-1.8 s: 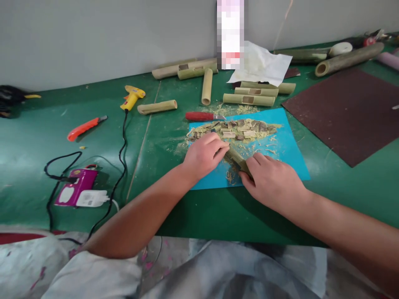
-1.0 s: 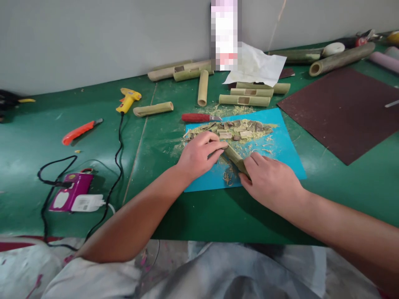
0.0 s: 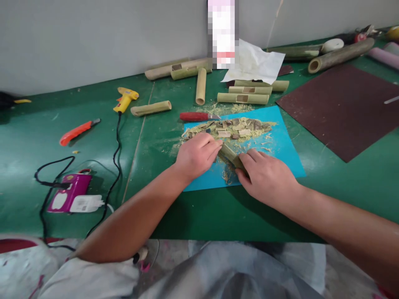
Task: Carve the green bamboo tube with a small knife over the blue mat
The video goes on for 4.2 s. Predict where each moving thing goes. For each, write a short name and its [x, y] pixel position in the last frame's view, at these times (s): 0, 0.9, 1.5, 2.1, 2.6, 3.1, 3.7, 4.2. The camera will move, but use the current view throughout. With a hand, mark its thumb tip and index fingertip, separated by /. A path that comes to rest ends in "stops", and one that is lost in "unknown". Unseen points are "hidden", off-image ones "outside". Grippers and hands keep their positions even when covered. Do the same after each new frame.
tiny dark scraping piece: hidden hidden [231, 153] [234, 158] [232, 155] [235, 161] [234, 162] [214, 141]
left hand: [222, 148]/[223, 146] [223, 154]/[223, 153] [231, 154]/[231, 149] [233, 159]/[232, 160] [233, 160]/[230, 156] [235, 165]/[233, 160] [233, 166]/[234, 162] [213, 143]/[214, 144]
right hand: [239, 167]/[243, 167] [241, 169]/[241, 170] [235, 161]/[235, 152] [239, 161]/[234, 162] [236, 164]/[233, 159] [240, 163]/[238, 166] [238, 163]/[237, 164] [237, 165]/[244, 160]

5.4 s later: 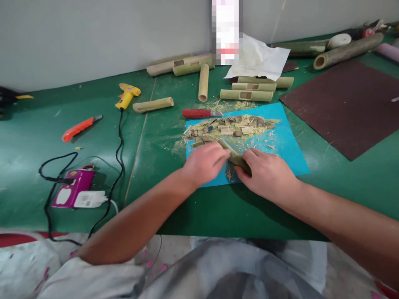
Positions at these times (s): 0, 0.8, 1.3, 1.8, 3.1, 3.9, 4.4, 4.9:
left hand: [227, 151]/[225, 155] [226, 149]/[224, 154] [223, 143]/[223, 144] [219, 139]/[220, 137] [227, 146]/[225, 151] [229, 148]/[227, 153] stops

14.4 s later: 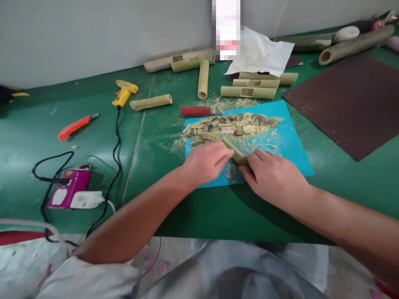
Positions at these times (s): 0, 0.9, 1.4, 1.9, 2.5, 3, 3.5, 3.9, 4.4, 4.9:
left hand: [231, 154]/[228, 160] [231, 153]/[228, 159] [231, 153]/[227, 160] [220, 142]/[220, 145] [233, 156]/[229, 162] [232, 156]/[227, 163] [229, 153]/[227, 158] [232, 157]/[228, 164] [225, 151]/[225, 156] [221, 142]/[221, 145]
right hand: [243, 166]/[251, 170] [243, 167]/[251, 170] [243, 166]/[251, 171] [244, 169]/[251, 169] [244, 168]/[250, 171] [244, 168]/[249, 171] [243, 169]/[250, 171] [243, 169]/[249, 170] [243, 167]/[250, 169] [248, 162]/[247, 160]

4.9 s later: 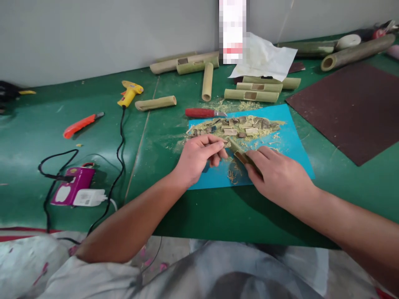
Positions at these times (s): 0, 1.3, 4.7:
tiny dark scraping piece: [228, 145] [239, 158] hidden
left hand: [224, 144]/[224, 147] [233, 163]/[241, 152] [208, 135]/[207, 112]

